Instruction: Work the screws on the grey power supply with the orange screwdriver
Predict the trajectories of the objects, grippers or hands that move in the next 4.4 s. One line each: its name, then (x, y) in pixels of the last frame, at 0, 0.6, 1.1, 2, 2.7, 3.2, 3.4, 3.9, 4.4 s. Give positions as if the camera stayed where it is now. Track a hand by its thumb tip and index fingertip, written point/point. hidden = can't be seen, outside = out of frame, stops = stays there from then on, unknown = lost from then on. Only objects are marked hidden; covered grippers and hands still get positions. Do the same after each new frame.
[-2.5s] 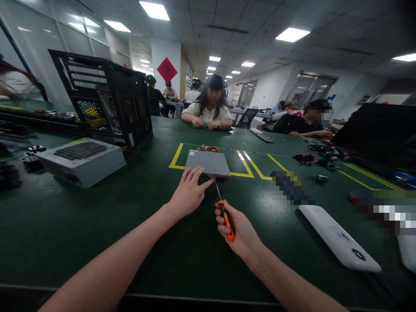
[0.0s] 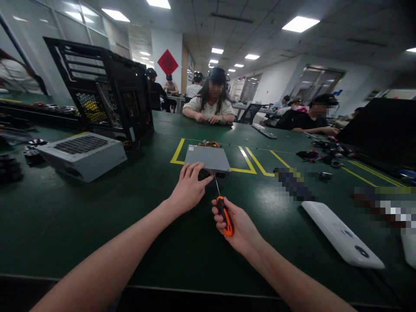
left hand: (203, 185)/(213, 177) (203, 185)/(213, 176) (203, 184)/(213, 176) (203, 185)/(213, 177) (204, 184)/(211, 175) (204, 183)/(211, 172) (204, 183)/(211, 176) (204, 182)/(212, 172) (207, 175)/(206, 169)

